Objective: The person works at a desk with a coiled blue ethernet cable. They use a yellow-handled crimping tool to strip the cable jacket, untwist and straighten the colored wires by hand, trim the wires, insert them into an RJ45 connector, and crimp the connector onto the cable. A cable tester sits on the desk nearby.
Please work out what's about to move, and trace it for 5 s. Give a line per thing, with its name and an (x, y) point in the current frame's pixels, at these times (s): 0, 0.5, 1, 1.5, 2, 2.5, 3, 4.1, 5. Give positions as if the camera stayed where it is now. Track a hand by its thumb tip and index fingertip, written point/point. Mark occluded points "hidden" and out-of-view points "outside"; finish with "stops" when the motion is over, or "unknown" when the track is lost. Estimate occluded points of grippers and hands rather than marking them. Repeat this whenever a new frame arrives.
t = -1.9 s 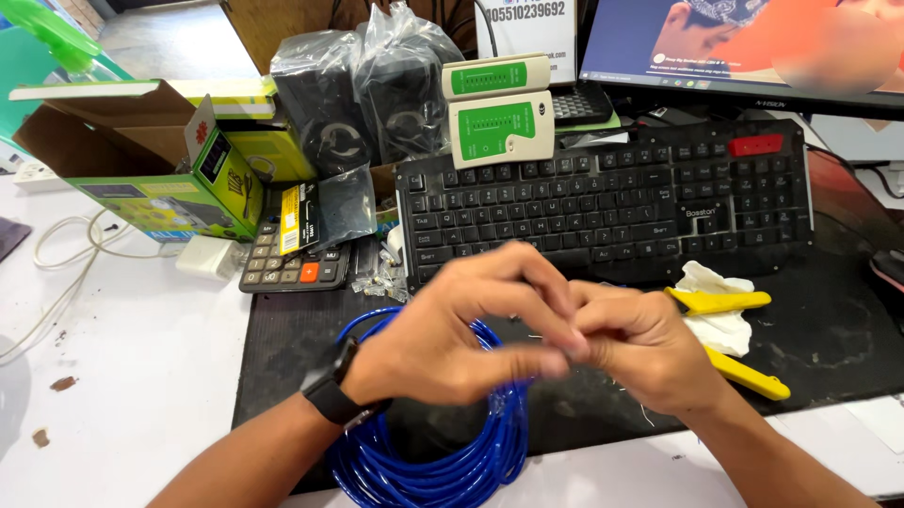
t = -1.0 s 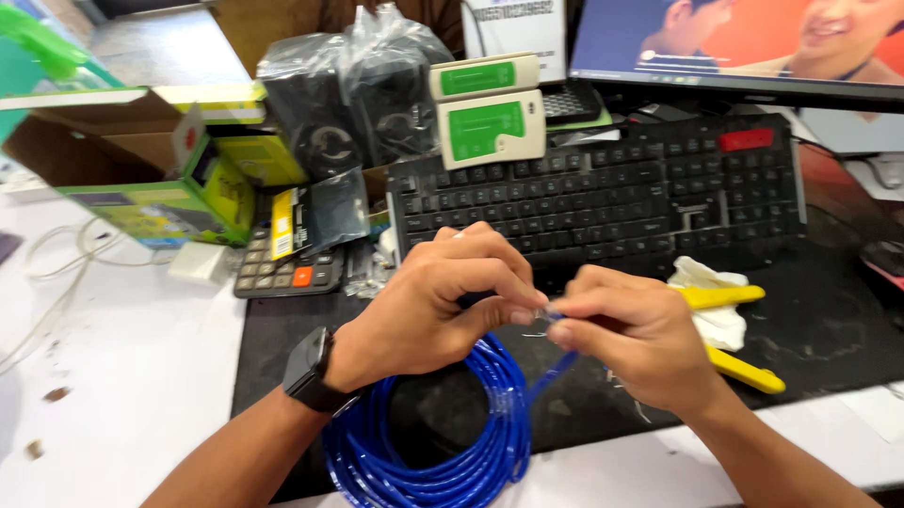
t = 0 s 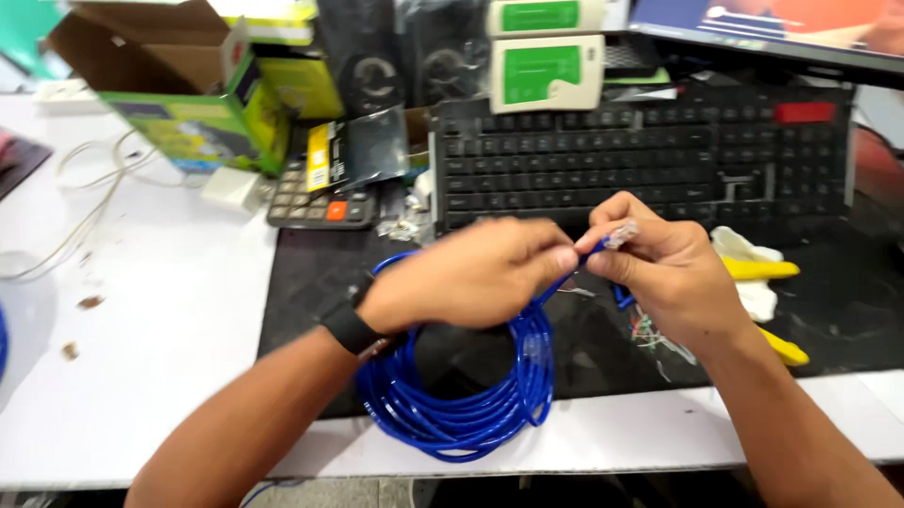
coiled blue ethernet cable: (455, 364) (445, 338) (455, 341) (460, 339) (460, 344) (458, 353) (458, 353) (459, 365) (465, 357)
yellow-handled crimping tool: (756, 296) (686, 269) (713, 269) (699, 183) (669, 216) (644, 251) (635, 266) (646, 297) (624, 286)
left hand: (577, 262)/(574, 273) (559, 223)/(591, 247) (564, 230)/(574, 243) (537, 203)/(545, 214) (542, 211)/(550, 221) (543, 223)/(554, 232) (546, 234)/(563, 237) (551, 254)/(562, 248) (524, 270)/(553, 265)
right hand: (588, 262)/(580, 254) (713, 345)/(693, 240) (722, 319)/(724, 232) (689, 265)/(662, 133) (708, 273)/(615, 199) (662, 315)/(612, 207) (631, 332)/(611, 213) (654, 362)/(613, 245) (613, 323)/(577, 295)

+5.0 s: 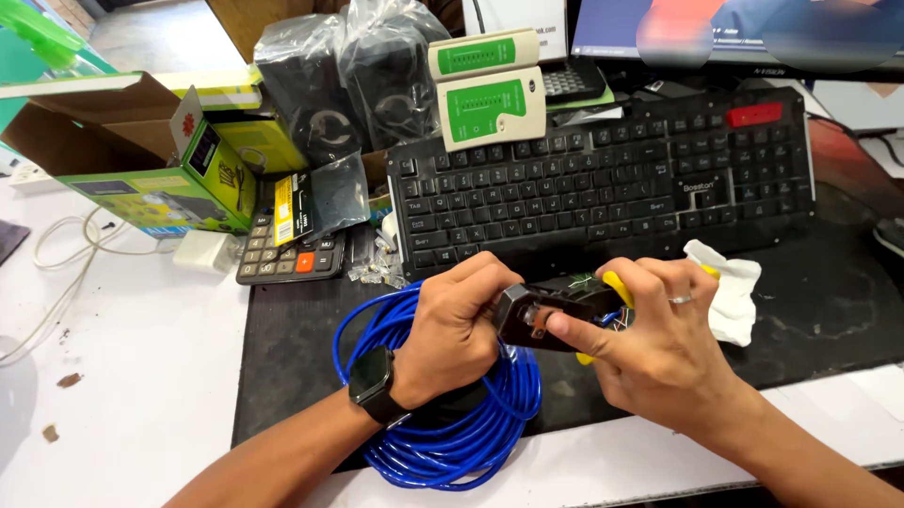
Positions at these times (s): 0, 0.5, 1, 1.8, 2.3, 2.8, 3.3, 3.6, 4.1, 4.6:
yellow-handled crimping tool: (576, 310) (578, 307) (570, 308) (568, 314) (575, 304) (572, 292) (579, 301) (581, 300) (591, 295) (590, 298)
left hand: (493, 298)/(518, 291) (502, 293)/(515, 291) (500, 276)/(495, 303) (502, 274)/(494, 309) (510, 259)/(535, 266) (488, 245)/(518, 262) (498, 264)/(522, 279) (503, 269)/(524, 279) (517, 294)/(520, 294) (526, 297)/(521, 301)
right hand: (590, 340)/(544, 318) (597, 338)/(546, 308) (587, 341)/(531, 311) (587, 348)/(533, 313) (607, 336)/(592, 244) (601, 307)/(621, 231) (615, 308)/(631, 278) (609, 309)/(641, 287) (621, 295)/(652, 275) (623, 294)/(650, 272)

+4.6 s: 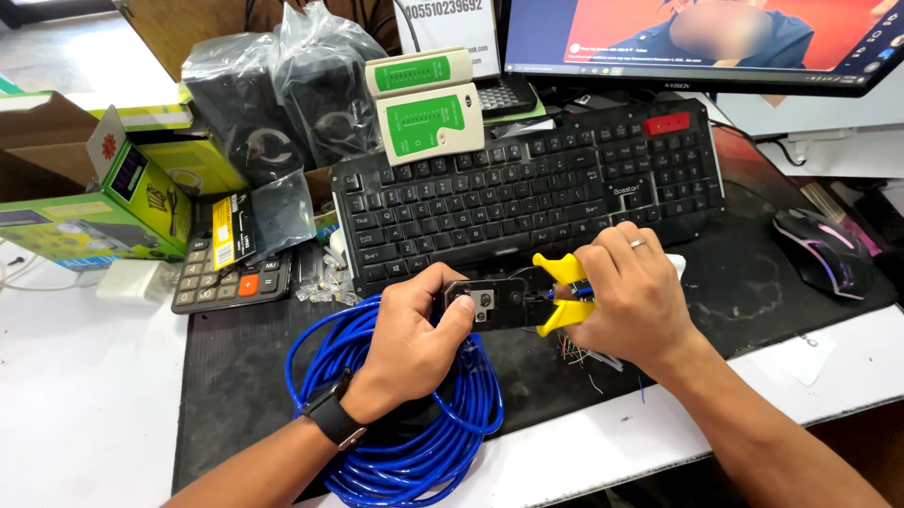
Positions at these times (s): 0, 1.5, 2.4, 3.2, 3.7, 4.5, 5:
yellow-handled crimping tool: (531, 298) (538, 300) (534, 295) (538, 299) (539, 305) (576, 301) (556, 331)
left hand: (470, 300)/(466, 305) (473, 297)/(476, 298) (459, 295)/(479, 284) (471, 299)/(469, 298) (473, 307)/(471, 283) (457, 276)/(486, 255) (445, 263)/(471, 248)
right hand: (562, 292)/(582, 268) (571, 296)/(590, 278) (569, 281)/(577, 244) (569, 299)/(577, 265) (572, 317)/(585, 290) (591, 327)/(573, 255) (588, 358)/(550, 286)

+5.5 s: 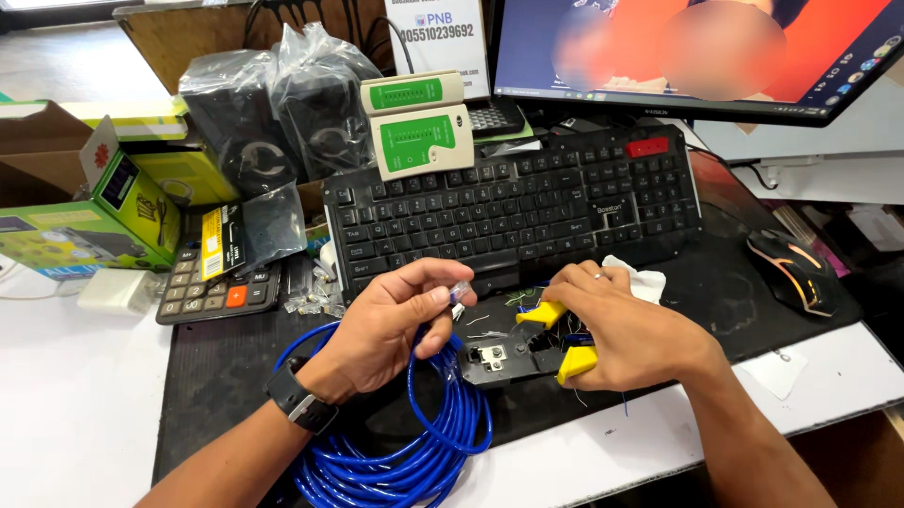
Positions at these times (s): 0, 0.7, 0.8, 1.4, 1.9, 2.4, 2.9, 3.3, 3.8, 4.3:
coiled blue ethernet cable: (387, 421) (384, 422) (383, 423) (379, 419) (379, 419) (379, 419) (379, 423) (435, 393) (458, 286) (436, 181)
yellow-handled crimping tool: (540, 349) (546, 335) (552, 329) (562, 328) (563, 334) stops
left hand: (443, 293)/(467, 275) (434, 283)/(462, 289) (436, 282)/(463, 283) (447, 330)/(399, 170) (408, 298)/(441, 218) (423, 263)/(435, 234) (423, 264)/(451, 251) (454, 326)/(450, 253) (389, 219)/(382, 186) (333, 208)/(351, 199)
right hand: (569, 388)/(539, 301) (566, 380)/(552, 288) (574, 377)/(562, 286) (587, 375)/(581, 285) (580, 363)/(574, 283) (460, 445)/(460, 319) (430, 380)/(440, 313) (453, 320)/(451, 267) (573, 178)/(494, 212) (503, 281)/(487, 192)

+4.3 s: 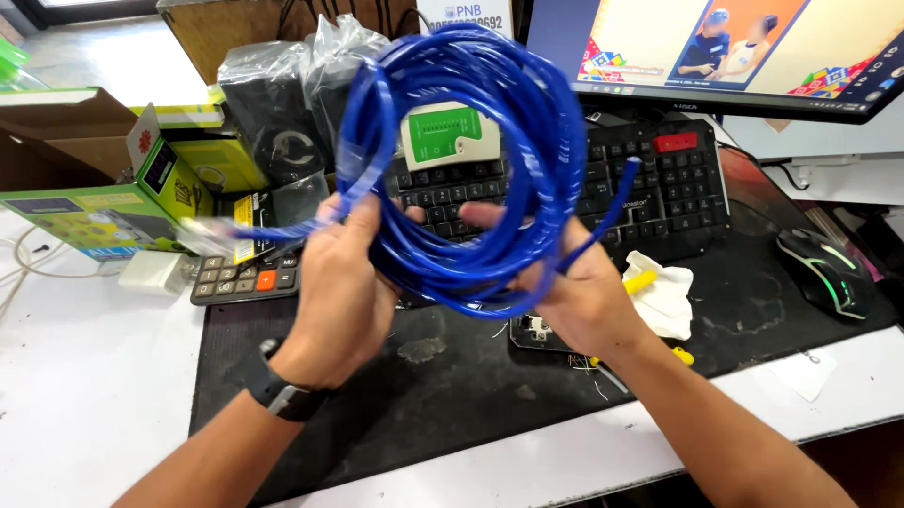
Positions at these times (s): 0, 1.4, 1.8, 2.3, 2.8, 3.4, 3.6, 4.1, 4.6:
coiled blue ethernet cable: (463, 172) (324, 410) (329, 387) (327, 392) (339, 385) (337, 382) (340, 382) (336, 384) (336, 390)
left hand: (360, 199)/(378, 190) (371, 359)/(384, 337) (499, 303)/(508, 299) (485, 362)/(491, 369) (501, 293)/(501, 290) (501, 302)/(500, 310) (502, 309)/(502, 325) (501, 295)/(496, 308) (489, 273)/(483, 280)
right hand: (528, 273)/(512, 185) (497, 322)/(494, 307) (514, 285)/(517, 278) (525, 259)/(520, 266) (546, 290)/(551, 290) (540, 280)/(538, 316) (536, 291)/(543, 320) (609, 376)/(578, 283) (632, 361)/(597, 284)

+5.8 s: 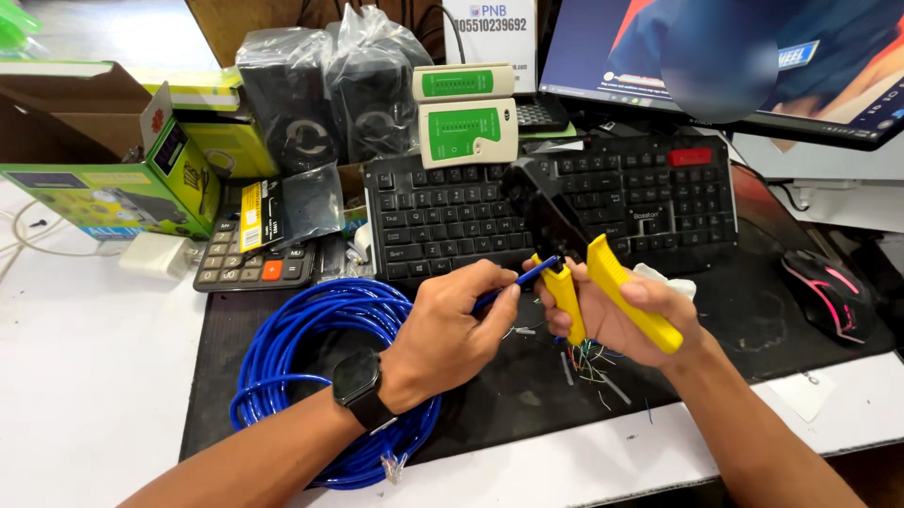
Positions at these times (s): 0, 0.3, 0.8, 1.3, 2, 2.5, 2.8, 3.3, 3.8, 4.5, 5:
yellow-handled crimping tool: (582, 258) (559, 271) (535, 295) (535, 305) (533, 297) (545, 300) (547, 334) (554, 346) (604, 258) (551, 369) (563, 372)
left hand: (516, 292)/(515, 281) (513, 291)/(512, 282) (507, 297)/(520, 283) (508, 307)/(525, 288) (511, 310)/(527, 303) (512, 318)/(529, 295) (511, 356)/(520, 333) (511, 366)/(519, 348) (519, 300)/(522, 300) (515, 290)/(520, 288) (536, 327)/(547, 322)
right hand: (633, 292)/(548, 275) (588, 331)/(537, 287) (535, 365)/(529, 264) (540, 376)/(524, 276) (549, 358)/(534, 278) (560, 359)/(546, 279) (581, 365)/(554, 287) (588, 384)/(553, 299) (610, 334)/(587, 244) (569, 394)/(539, 325) (574, 286)/(561, 309)

